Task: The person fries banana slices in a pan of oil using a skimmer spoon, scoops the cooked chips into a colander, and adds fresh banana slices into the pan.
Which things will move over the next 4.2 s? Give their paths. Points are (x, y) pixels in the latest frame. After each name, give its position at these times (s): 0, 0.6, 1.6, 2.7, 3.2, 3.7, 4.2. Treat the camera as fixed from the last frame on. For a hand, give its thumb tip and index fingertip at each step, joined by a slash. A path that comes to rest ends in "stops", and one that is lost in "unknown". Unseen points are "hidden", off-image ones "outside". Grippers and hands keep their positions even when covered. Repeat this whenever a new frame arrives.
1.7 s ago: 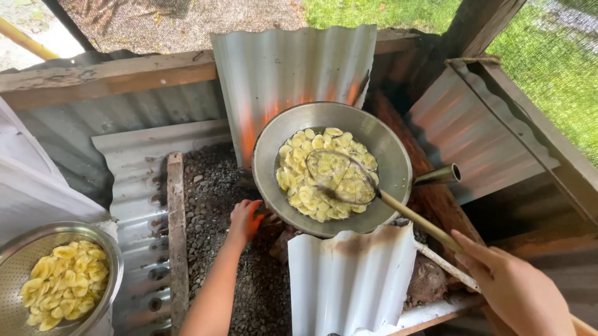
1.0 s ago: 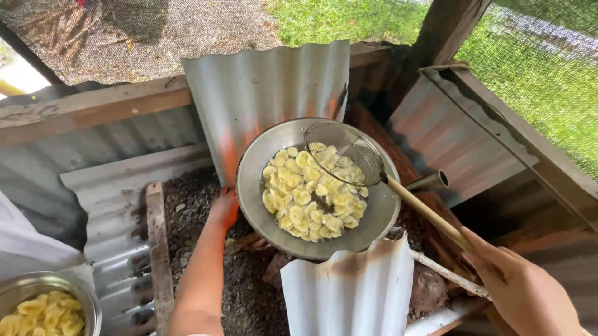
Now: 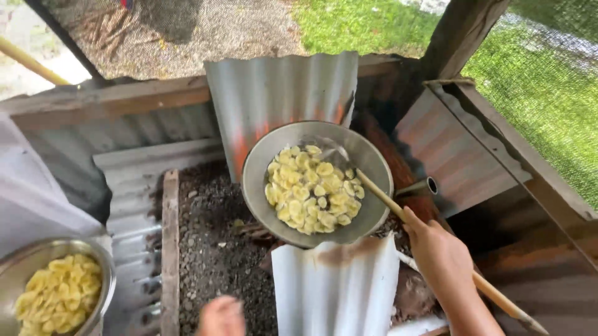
wire skimmer spoon with long wooden handle: (372, 187) (364, 199) (400, 194) (377, 215) (395, 183) (368, 221) (381, 203)
right hand: (411, 229)/(408, 210) (422, 250)/(414, 225) (440, 242)/(430, 212) (459, 276)/(441, 240) (428, 231)/(421, 203) (429, 283)/(410, 245) (432, 268)/(424, 236)

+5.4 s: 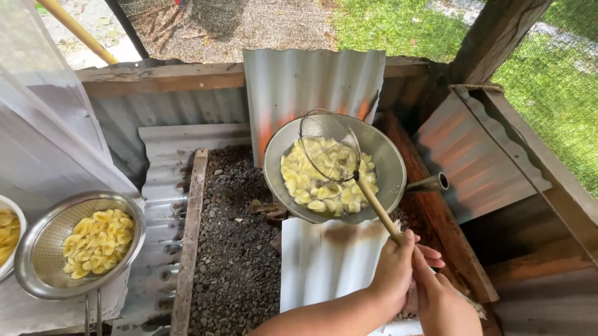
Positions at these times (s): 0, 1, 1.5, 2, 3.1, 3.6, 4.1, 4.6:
wire skimmer spoon with long wooden handle: (366, 191) (385, 183) (397, 172) (405, 172) (383, 201) (405, 169) (384, 169) (396, 186)
left hand: (410, 232)/(420, 242) (458, 265)/(429, 237) (459, 264)/(443, 237) (444, 253)/(437, 234) (435, 266)/(447, 255) (437, 246)/(445, 233) (422, 234)/(428, 223) (444, 252)/(442, 239)
right hand: (418, 282)/(419, 255) (434, 251)/(433, 228) (446, 245)/(444, 222) (440, 233)/(438, 214) (456, 287)/(444, 249) (442, 233)/(439, 210) (423, 222)/(416, 199) (442, 257)/(435, 226)

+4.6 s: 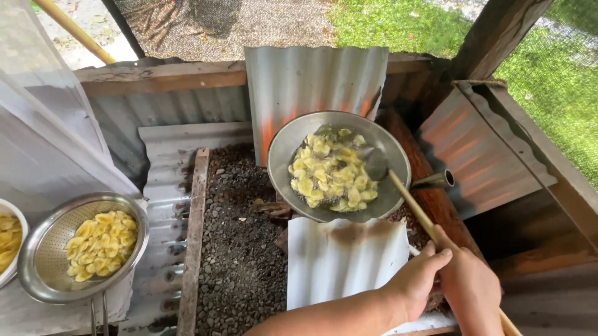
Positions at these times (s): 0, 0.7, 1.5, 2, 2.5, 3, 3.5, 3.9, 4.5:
wire skimmer spoon with long wooden handle: (399, 185) (367, 180) (377, 199) (406, 183) (382, 182) (359, 198) (369, 194) (393, 166) (391, 185)
left hand: (450, 251)/(447, 237) (446, 258)/(426, 234) (467, 272)/(462, 245) (477, 269)/(476, 242) (449, 264)/(437, 243) (444, 275)/(407, 241) (447, 278)/(421, 245) (408, 257)/(424, 265) (447, 260)/(445, 237)
right hand: (447, 256)/(439, 224) (427, 253)/(417, 218) (468, 278)/(446, 240) (478, 263)/(463, 230) (438, 274)/(427, 235) (424, 270)/(411, 237) (428, 267)/(417, 233) (441, 238)/(436, 224) (442, 255)/(437, 223)

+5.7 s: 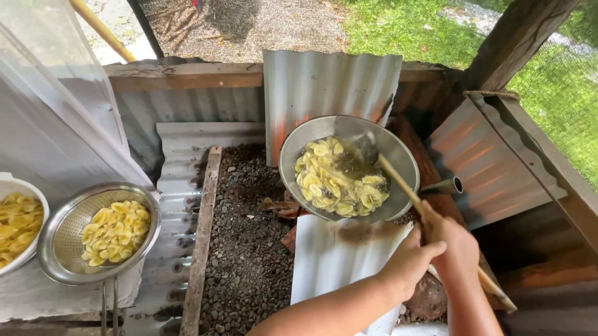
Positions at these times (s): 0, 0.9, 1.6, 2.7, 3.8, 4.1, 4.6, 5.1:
wire skimmer spoon with long wooden handle: (393, 175) (395, 187) (410, 176) (391, 208) (383, 182) (390, 184) (391, 188) (389, 206)
left hand: (448, 247)/(436, 225) (470, 275)/(464, 251) (444, 267)/(440, 234) (457, 279)/(452, 258) (445, 257)/(431, 238) (448, 261)/(438, 245) (466, 268)/(446, 246) (490, 277)/(456, 245)
right hand: (430, 223)/(427, 200) (463, 276)/(449, 238) (442, 233)/(441, 217) (475, 284)/(465, 253) (443, 266)/(432, 230) (448, 265)/(436, 234) (460, 269)/(446, 235) (470, 281)/(453, 241)

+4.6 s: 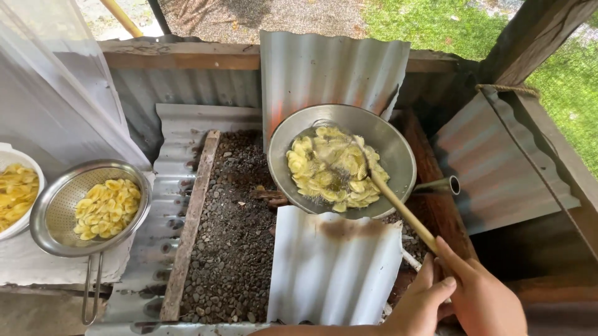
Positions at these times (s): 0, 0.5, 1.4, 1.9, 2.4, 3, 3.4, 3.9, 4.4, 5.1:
wire skimmer spoon with long wooden handle: (383, 188) (380, 207) (411, 168) (386, 196) (397, 193) (428, 176) (388, 195) (373, 205) (394, 185) (402, 171)
left hand: (452, 280)/(437, 254) (477, 292)/(447, 254) (463, 247)/(440, 228) (468, 282)/(440, 252) (485, 294)/(467, 256) (499, 284)/(482, 241) (484, 324)/(449, 264) (443, 311)/(428, 267) (435, 280)/(429, 243) (476, 298)/(455, 245)
right hand: (450, 280)/(438, 243) (462, 294)/(447, 249) (451, 237)/(446, 209) (443, 262)/(433, 230) (470, 277)/(453, 240) (478, 252)/(470, 221) (456, 288)/(441, 244) (425, 281)/(417, 246) (428, 244)/(426, 218) (453, 251)/(451, 222)

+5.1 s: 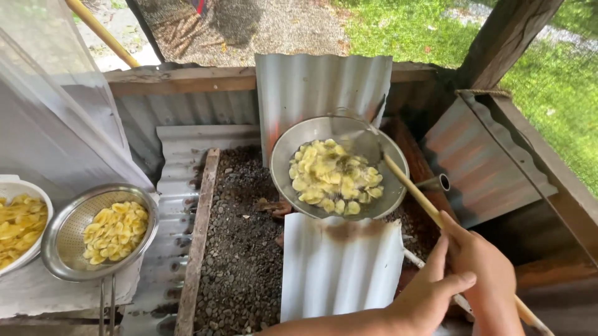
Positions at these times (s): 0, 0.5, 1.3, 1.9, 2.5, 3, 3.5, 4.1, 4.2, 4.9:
wire skimmer spoon with long wooden handle: (395, 170) (396, 173) (360, 199) (387, 192) (373, 188) (351, 202) (368, 195) (403, 177) (412, 171) (384, 181)
left hand: (470, 274)/(449, 232) (451, 253)/(436, 227) (428, 281)/(423, 251) (441, 270)/(439, 244) (444, 299)/(423, 252) (439, 308)/(404, 258) (459, 323)/(430, 257) (478, 281)/(478, 241) (464, 265)/(463, 227) (434, 257)/(429, 231)
right hand: (448, 240)/(443, 213) (438, 240)/(433, 210) (422, 272)/(410, 240) (434, 260)/(426, 229) (429, 271)/(420, 233) (405, 272)/(395, 238) (436, 275)/(423, 238) (481, 257)/(473, 225) (467, 243)/(459, 212) (428, 242)/(421, 210)

